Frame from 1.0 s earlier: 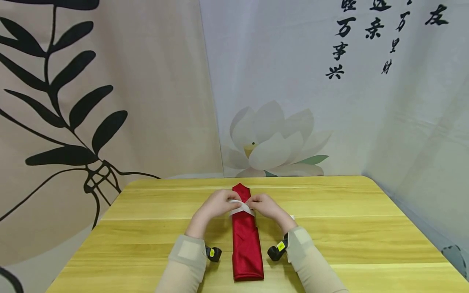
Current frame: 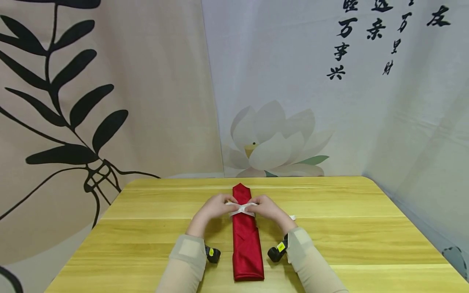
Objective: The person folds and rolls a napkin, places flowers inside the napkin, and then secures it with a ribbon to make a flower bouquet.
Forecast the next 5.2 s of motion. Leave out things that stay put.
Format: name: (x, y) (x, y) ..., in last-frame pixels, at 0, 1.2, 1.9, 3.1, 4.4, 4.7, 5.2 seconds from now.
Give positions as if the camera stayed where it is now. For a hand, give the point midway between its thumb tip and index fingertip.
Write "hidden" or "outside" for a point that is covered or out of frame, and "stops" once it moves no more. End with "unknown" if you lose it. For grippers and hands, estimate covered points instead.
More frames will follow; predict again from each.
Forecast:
left hand: (234, 206) (234, 211) (233, 211) (234, 213) (234, 214) (233, 217) (233, 217)
right hand: (241, 210) (253, 203) (247, 209) (242, 213) (237, 215) (238, 215) (248, 211)

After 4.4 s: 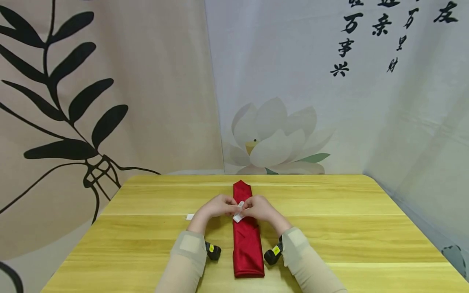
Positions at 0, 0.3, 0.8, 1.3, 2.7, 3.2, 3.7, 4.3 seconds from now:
right hand: (238, 213) (238, 212) (248, 208) (242, 213) (244, 211) (246, 213) (247, 210) (243, 212)

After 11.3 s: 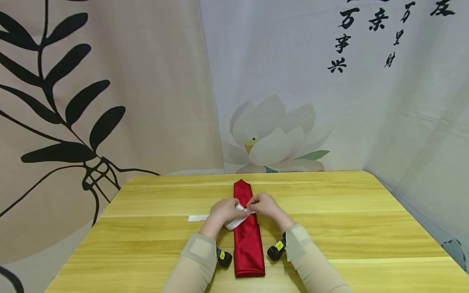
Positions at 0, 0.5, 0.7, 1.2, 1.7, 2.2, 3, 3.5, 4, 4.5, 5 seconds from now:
left hand: (240, 213) (238, 213) (235, 213) (222, 214) (211, 216) (204, 216) (202, 215) (202, 214) (203, 213) (200, 214) (195, 216)
right hand: (244, 207) (246, 205) (247, 204) (251, 201) (258, 201) (274, 203) (286, 206) (289, 204) (285, 201) (281, 204) (284, 211)

